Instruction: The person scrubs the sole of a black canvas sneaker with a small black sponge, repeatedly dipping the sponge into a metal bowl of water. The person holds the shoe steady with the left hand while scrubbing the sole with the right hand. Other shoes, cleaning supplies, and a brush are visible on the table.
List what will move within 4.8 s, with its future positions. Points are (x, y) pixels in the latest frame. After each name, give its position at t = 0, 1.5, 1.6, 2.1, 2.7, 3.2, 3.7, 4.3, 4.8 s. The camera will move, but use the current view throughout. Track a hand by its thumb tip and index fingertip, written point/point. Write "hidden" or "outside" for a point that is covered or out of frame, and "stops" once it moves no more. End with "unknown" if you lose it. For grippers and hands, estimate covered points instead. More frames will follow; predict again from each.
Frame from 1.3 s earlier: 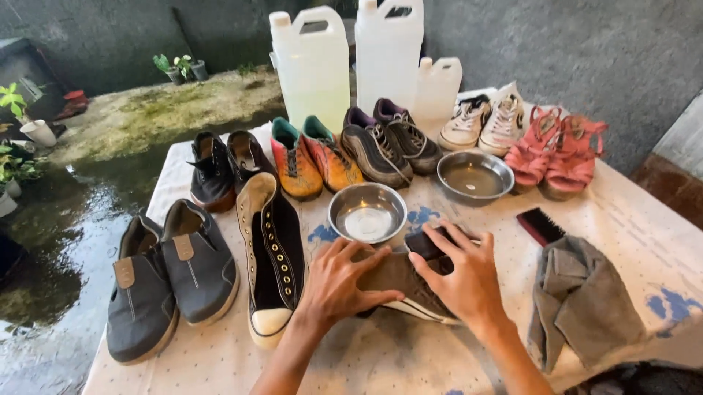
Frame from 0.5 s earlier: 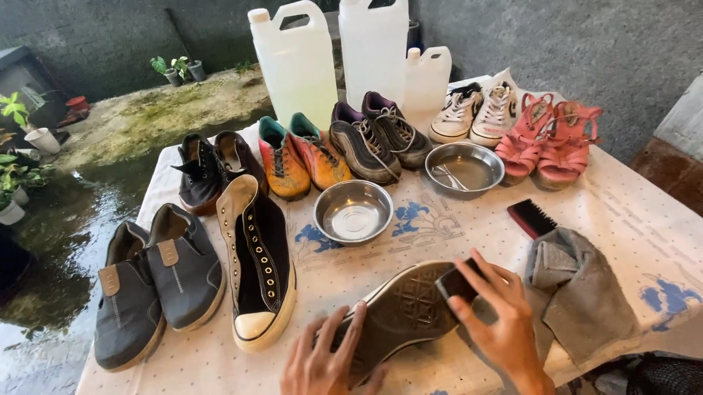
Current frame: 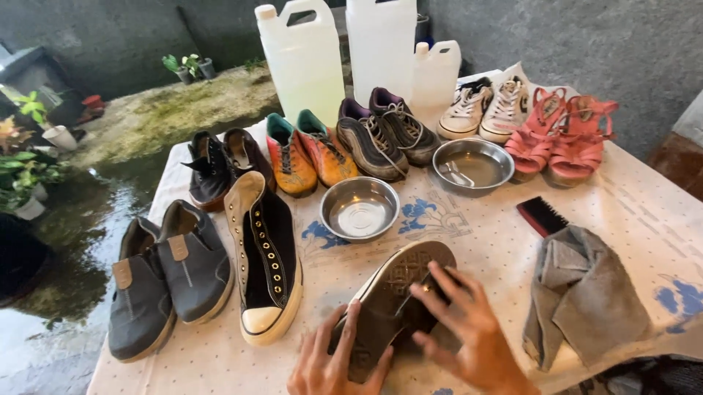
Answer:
small black sponge: (423, 309) (404, 271) (420, 258) (418, 250) (414, 265) (424, 252) (426, 245) (408, 272) (430, 251)
left hand: (391, 339)/(357, 300) (390, 339)/(355, 305) (391, 338)/(357, 306) (374, 383)/(368, 307) (388, 380)/(368, 305) (390, 387)/(371, 305) (390, 387)/(370, 303) (381, 377)/(365, 303) (378, 373)/(363, 302)
right hand: (417, 336)/(415, 287) (391, 300)/(385, 254) (399, 287)/(394, 243) (409, 268)/(411, 229) (403, 293)/(397, 246) (406, 270)/(404, 227) (418, 251)/(419, 219) (392, 302)/(388, 257) (414, 260)/(414, 229)

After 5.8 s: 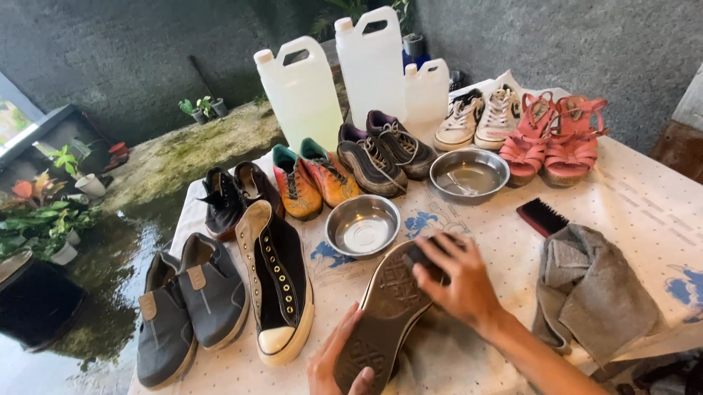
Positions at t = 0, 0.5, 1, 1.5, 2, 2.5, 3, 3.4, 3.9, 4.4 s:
small black sponge: (426, 258) (420, 270) (416, 276) (433, 257) (420, 276) (430, 260) (416, 284) (419, 284) (430, 272) (422, 287)
left hand: (373, 367)/(363, 311) (372, 368)/(366, 312) (371, 373)/(366, 315) (371, 375)/(365, 313) (372, 367)/(364, 312) (372, 366)/(365, 312) (365, 358)/(360, 311) (363, 357)/(361, 311) (359, 354)/(357, 309) (355, 349)/(356, 309)
right hand: (416, 269)/(420, 238) (410, 290)/(401, 254) (406, 303)/(398, 262) (414, 276)/(415, 241) (410, 304)/(402, 266) (412, 289)/(409, 252) (414, 310)/(399, 272) (412, 313)/(404, 272) (423, 291)/(421, 257) (414, 319)/(407, 277)

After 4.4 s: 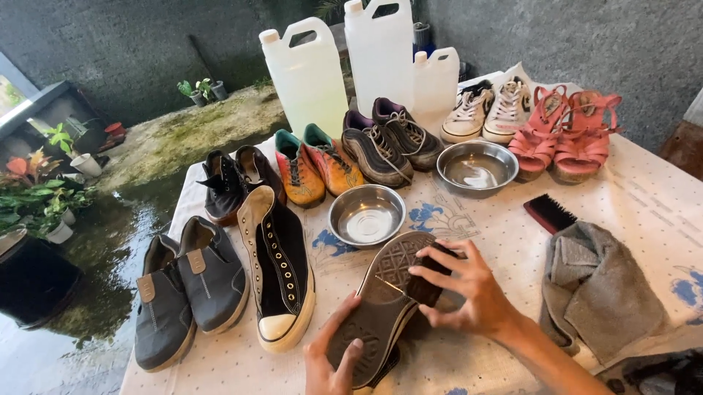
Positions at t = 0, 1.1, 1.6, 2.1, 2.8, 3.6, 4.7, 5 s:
small black sponge: (428, 279) (432, 268) (434, 272) (447, 245) (451, 235) (444, 241) (435, 234) (432, 233)
right hand: (418, 310)/(413, 268) (419, 288)/(424, 251) (430, 298)/(422, 257) (443, 265)/(440, 230) (443, 255)/(440, 221) (439, 260)/(429, 229) (437, 258)/(418, 230) (429, 254)/(410, 228)

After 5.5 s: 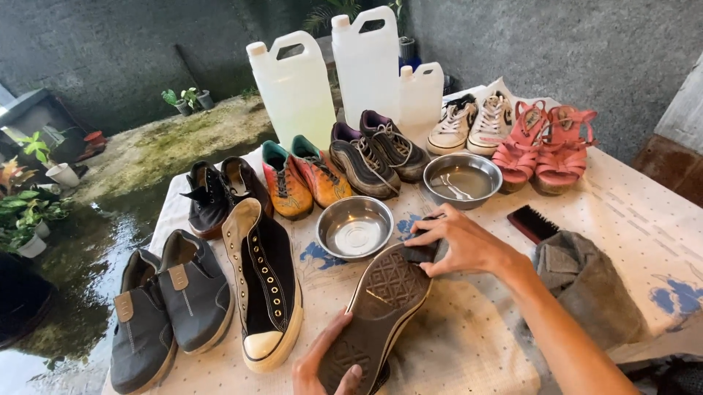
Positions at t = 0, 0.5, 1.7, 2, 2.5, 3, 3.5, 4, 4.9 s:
small black sponge: (421, 247) (415, 244) (421, 236) (424, 238) (432, 242) (433, 240) (437, 246) (436, 254) (441, 245)
left hand: (361, 364)/(353, 315) (363, 366)/(352, 315) (358, 378)/(353, 315) (358, 378)/(353, 316) (357, 375)/(352, 315) (357, 376)/(351, 315) (354, 369)/(349, 313) stops
right hand: (425, 270)/(404, 245) (413, 265)/(400, 237) (416, 253)/(408, 227) (416, 257)/(408, 228) (427, 260)/(417, 233) (429, 257)/(420, 230) (430, 264)/(419, 236) (434, 270)/(422, 244) (432, 261)/(419, 234)

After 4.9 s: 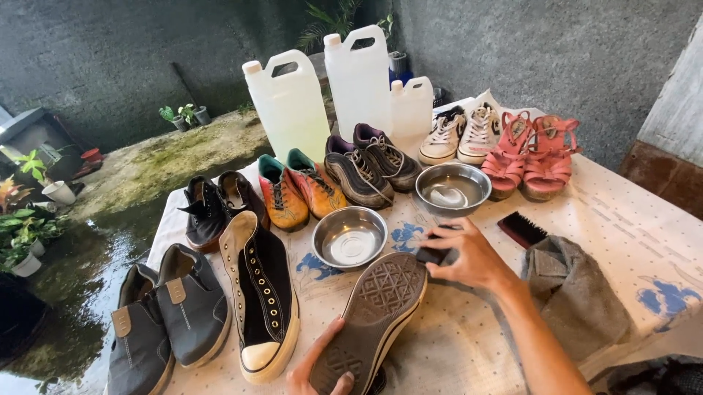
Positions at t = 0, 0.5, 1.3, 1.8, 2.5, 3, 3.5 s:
small black sponge: (435, 252) (439, 261) (439, 262) (437, 259) (421, 272) (347, 237) (346, 249)
left hand: (349, 379)/(345, 322) (348, 377)/(344, 322) (346, 380)/(343, 323) (347, 379)/(344, 321) (349, 385)/(348, 326) (363, 383)/(353, 329) (364, 381)/(352, 327)
right hand: (427, 268)/(413, 242) (438, 276)/(426, 251) (434, 278)/(424, 254) (432, 277)/(424, 251) (423, 290)/(408, 263) (341, 252)/(337, 230) (336, 246)/(334, 219)

